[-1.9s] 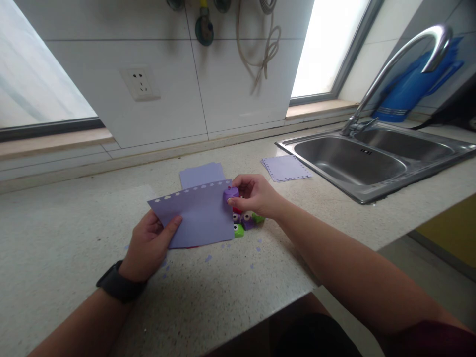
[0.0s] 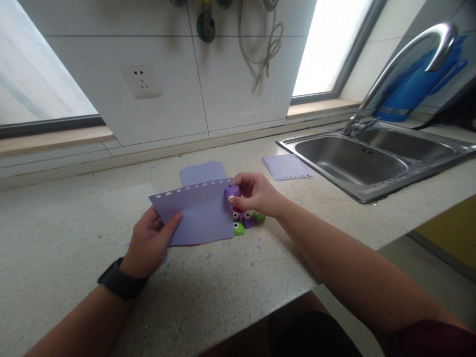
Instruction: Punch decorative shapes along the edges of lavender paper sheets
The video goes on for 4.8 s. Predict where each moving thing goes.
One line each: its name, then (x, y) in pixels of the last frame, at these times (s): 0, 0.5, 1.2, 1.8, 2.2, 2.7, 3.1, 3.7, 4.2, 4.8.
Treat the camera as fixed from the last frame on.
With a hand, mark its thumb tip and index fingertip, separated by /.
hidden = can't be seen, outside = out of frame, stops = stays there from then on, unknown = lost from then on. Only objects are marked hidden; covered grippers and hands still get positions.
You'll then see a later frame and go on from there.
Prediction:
lavender paper sheet with punched edge: (199, 212) (199, 212) (200, 213) (201, 215) (200, 228) (197, 234) (197, 236) (202, 225) (193, 212) (177, 197)
purple craft punch: (232, 193) (232, 194) (232, 194) (235, 197) (241, 211) (245, 227) (246, 229) (239, 208) (239, 181) (228, 195)
left hand: (182, 214)/(178, 205) (182, 215)/(178, 206) (182, 215)/(178, 208) (185, 220)/(180, 210) (186, 228)/(187, 223) (186, 232)/(186, 225) (186, 234)/(187, 225) (182, 219)/(180, 215) (176, 209)/(171, 199) (162, 201)/(159, 192)
right hand: (227, 202)/(232, 192) (228, 202)/(232, 191) (228, 204)/(233, 191) (230, 208)/(236, 194) (238, 224)/(237, 210) (240, 236)/(239, 225) (241, 236)/(239, 227) (238, 222)/(234, 203) (237, 185)/(235, 177) (226, 193)/(224, 190)

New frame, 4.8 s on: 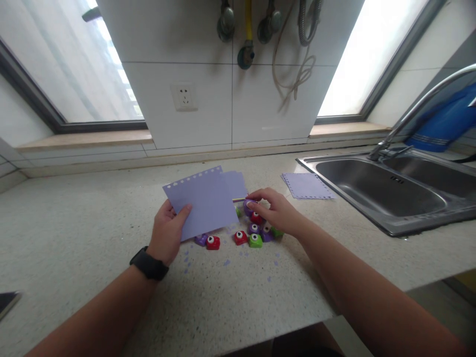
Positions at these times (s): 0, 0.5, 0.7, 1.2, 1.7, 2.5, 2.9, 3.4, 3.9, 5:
lavender paper sheet with punched edge: (204, 202) (193, 197) (192, 198) (193, 199) (194, 199) (198, 200) (202, 203) (207, 208) stops
purple craft punch: (250, 206) (244, 223) (244, 226) (244, 228) stops
green craft punch: (239, 212) (239, 212) (239, 212) (239, 212) (239, 212) (238, 212) (239, 209) (243, 191) (243, 191) (242, 195)
right hand: (249, 205)/(246, 202) (241, 225)/(240, 226) (243, 224)/(242, 227) (240, 243)/(238, 244) (243, 236)/(235, 230) (235, 216)/(238, 210) (240, 213)/(241, 207) (242, 196)/(246, 188) (242, 197)/(246, 189) (241, 201)/(246, 192)

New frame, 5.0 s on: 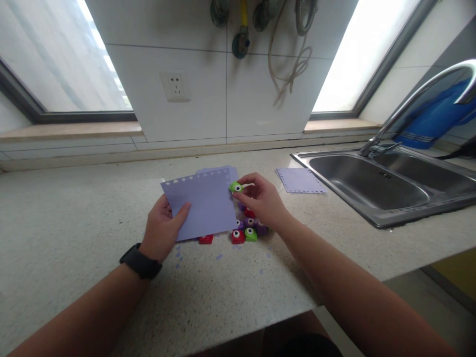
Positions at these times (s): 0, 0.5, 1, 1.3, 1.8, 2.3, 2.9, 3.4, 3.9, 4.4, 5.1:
lavender paper sheet with punched edge: (202, 203) (206, 205) (210, 215) stops
green craft punch: (236, 188) (240, 191) (244, 195) (245, 194) (244, 196) (245, 196) (245, 198) stops
left hand: (191, 204)/(185, 192) (194, 207)/(186, 200) (196, 211)/(189, 209) (197, 212)/(191, 209) (197, 211)/(192, 210) (200, 212)/(194, 212) (201, 211)/(192, 205) stops
right hand: (234, 195)/(239, 186) (244, 198)/(243, 194) (248, 203)/(245, 200) (248, 205)/(242, 204) (240, 209)/(242, 189) (239, 210)/(242, 191) (240, 211)/(239, 194) stops

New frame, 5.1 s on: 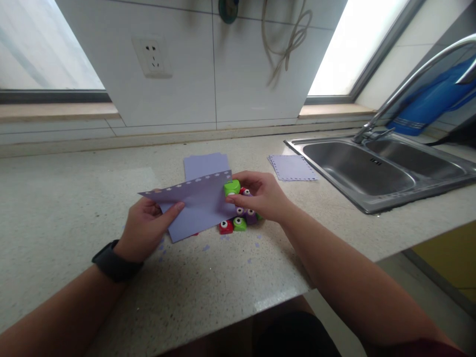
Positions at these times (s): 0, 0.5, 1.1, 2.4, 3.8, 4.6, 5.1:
lavender paper sheet with punched edge: (196, 204) (197, 204) (196, 204) (193, 199) (182, 185) (169, 176) (159, 171)
green craft punch: (232, 187) (232, 188) (233, 187) (235, 177) (227, 192) (224, 205) (228, 206)
left hand: (185, 204)/(177, 197) (186, 204)/(177, 197) (186, 205)/(178, 198) (182, 199)/(176, 190) (169, 188)/(167, 179) (156, 180)/(154, 174) (151, 179)/(148, 173)
right hand: (226, 202)/(225, 184) (227, 201)/(225, 183) (226, 198)/(224, 183) (230, 183)/(229, 175) (225, 197)/(223, 191) (222, 203)/(227, 206) (224, 193)/(224, 195)

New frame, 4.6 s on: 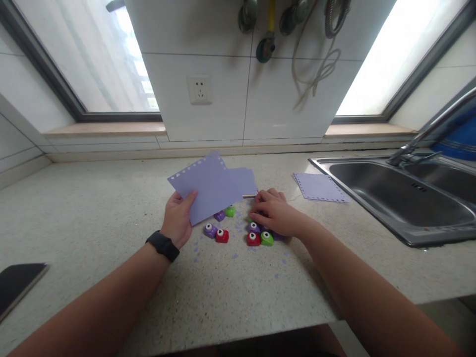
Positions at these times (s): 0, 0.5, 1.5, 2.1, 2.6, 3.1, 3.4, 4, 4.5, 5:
lavender paper sheet with punched edge: (207, 187) (198, 183) (197, 183) (219, 196) (227, 204) (222, 193) (225, 199) stops
purple craft punch: (210, 230) (210, 230) (206, 237) (274, 175) (269, 180) (266, 180) (269, 180) (265, 185) (264, 186) (262, 190)
left hand: (198, 191)/(194, 185) (193, 189)/(189, 183) (190, 187)/(188, 182) (206, 198)/(205, 187) (214, 200)/(212, 194) (215, 203)/(215, 197) (216, 204)/(215, 199) stops
right hand: (250, 216)/(254, 220) (254, 207)/(253, 209) (207, 246)/(211, 234) (267, 183)/(274, 175) (264, 185)/(269, 179) (269, 182)/(270, 173) (268, 186)/(269, 177) (263, 191)/(265, 181) (263, 192)/(265, 182) (259, 195)/(260, 185)

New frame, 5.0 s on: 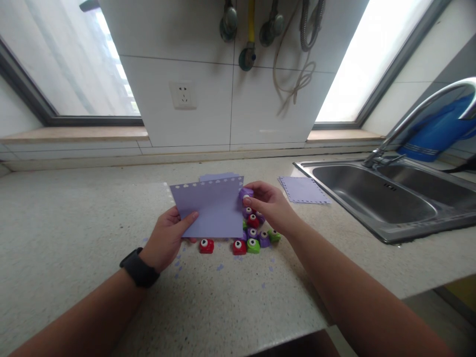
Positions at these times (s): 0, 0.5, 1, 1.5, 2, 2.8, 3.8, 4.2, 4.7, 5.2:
purple craft punch: (246, 195) (243, 201) (242, 203) (242, 203) (242, 204) (243, 204) (244, 204) (244, 206) (245, 207) (248, 210)
right hand: (243, 201)/(244, 190) (239, 207)/(241, 197) (237, 209)/(238, 199) (238, 211)/(237, 200) (238, 211)/(237, 200) (237, 212)/(238, 200) (237, 213)/(239, 203) (238, 213)/(241, 205) (239, 215)/(243, 206) (241, 220)/(247, 207)

